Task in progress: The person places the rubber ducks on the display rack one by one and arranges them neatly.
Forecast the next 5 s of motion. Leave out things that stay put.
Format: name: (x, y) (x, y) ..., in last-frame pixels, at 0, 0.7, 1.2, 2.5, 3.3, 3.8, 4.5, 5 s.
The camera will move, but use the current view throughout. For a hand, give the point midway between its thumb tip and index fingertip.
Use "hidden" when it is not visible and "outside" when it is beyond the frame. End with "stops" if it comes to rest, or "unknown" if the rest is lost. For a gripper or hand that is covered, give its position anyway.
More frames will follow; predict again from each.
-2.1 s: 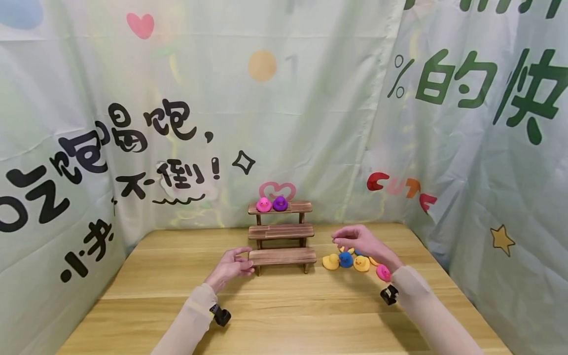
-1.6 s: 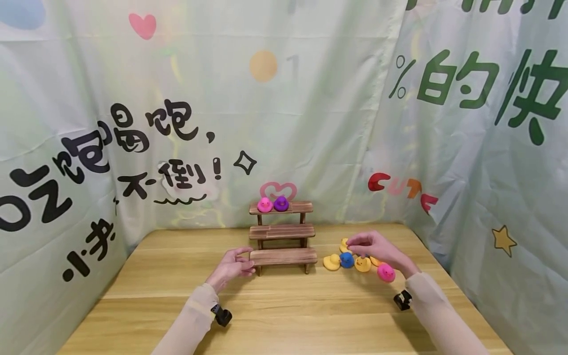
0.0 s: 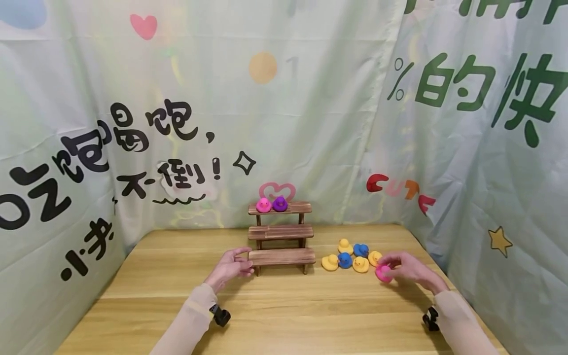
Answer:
pink rubber duck: (383, 272) (384, 271) (385, 271) (376, 261) (361, 250) (346, 249) (337, 248) (325, 246)
right hand: (386, 273) (386, 276) (387, 276) (379, 262) (367, 251) (351, 248) (341, 246) (329, 244)

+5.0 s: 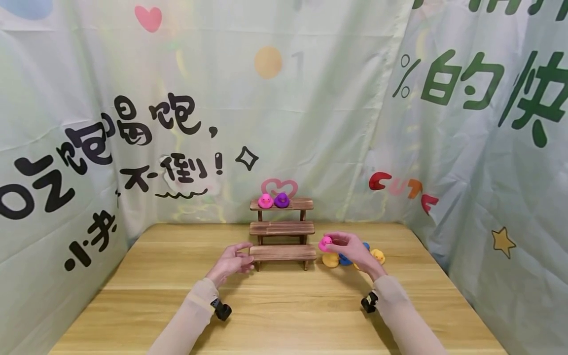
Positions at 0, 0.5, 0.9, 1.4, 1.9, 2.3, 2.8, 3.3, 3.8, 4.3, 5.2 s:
pink rubber duck: (326, 244) (322, 242) (318, 237) (315, 231) (309, 219) (305, 211) (300, 201) stops
right hand: (330, 242) (326, 240) (322, 236) (320, 228) (315, 216) (309, 210) (304, 200) (301, 197) (301, 199) (301, 199) (306, 199)

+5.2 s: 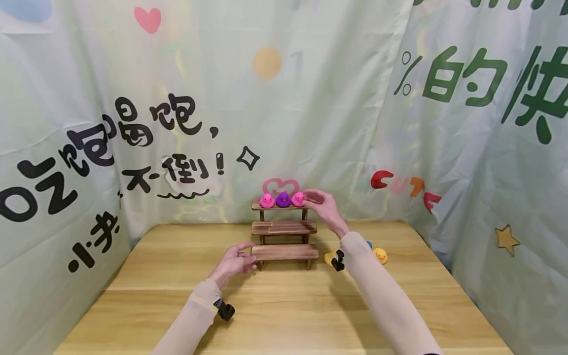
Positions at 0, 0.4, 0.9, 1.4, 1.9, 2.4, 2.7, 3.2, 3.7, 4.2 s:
yellow rubber duck: (329, 258) (329, 258) (329, 258) (329, 258) (329, 258) (329, 258) (329, 258) (332, 259) (332, 250) (333, 242)
right hand: (308, 198) (319, 203) (323, 214) (331, 226) (335, 239) (342, 250) (340, 255) (337, 259) (337, 247) (337, 241)

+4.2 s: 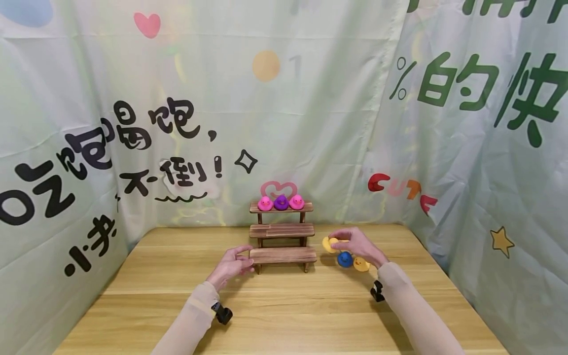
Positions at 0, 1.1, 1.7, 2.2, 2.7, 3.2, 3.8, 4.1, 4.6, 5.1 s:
yellow rubber duck: (330, 244) (326, 237) (318, 239) (305, 236) (293, 238) (285, 236) (279, 229) (276, 228) (269, 227) (266, 228)
right hand: (335, 243) (328, 237) (321, 238) (309, 234) (295, 236) (287, 235) (281, 228) (277, 227) (271, 225) (268, 225)

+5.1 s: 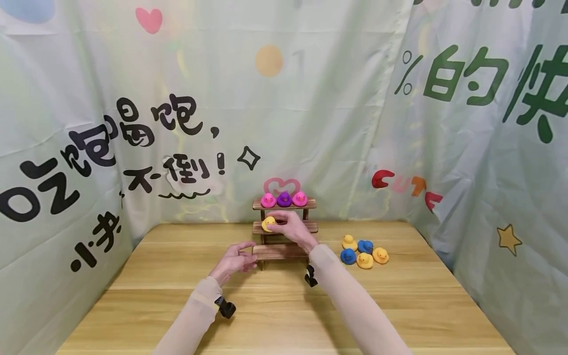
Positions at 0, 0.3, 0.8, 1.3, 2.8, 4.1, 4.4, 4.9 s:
right hand: (271, 222) (271, 222) (271, 224) (271, 223) (273, 222) (297, 234) (306, 234) (321, 237)

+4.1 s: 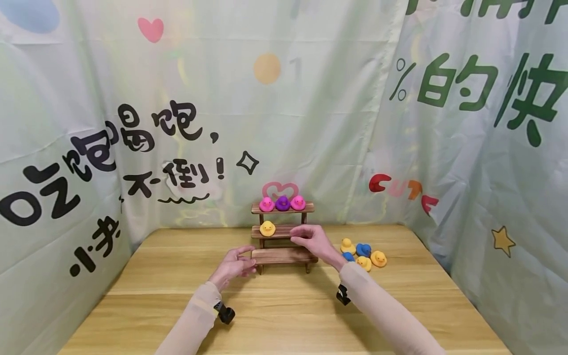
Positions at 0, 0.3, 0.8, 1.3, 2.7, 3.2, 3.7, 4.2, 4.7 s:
blue rubber duck: (348, 257) (348, 257) (348, 257) (348, 257) (346, 259) (346, 260) (343, 253) (339, 249) (335, 246)
right hand: (296, 237) (305, 237) (319, 240) (332, 241) (349, 256) (349, 258) (348, 251) (344, 248) (337, 246)

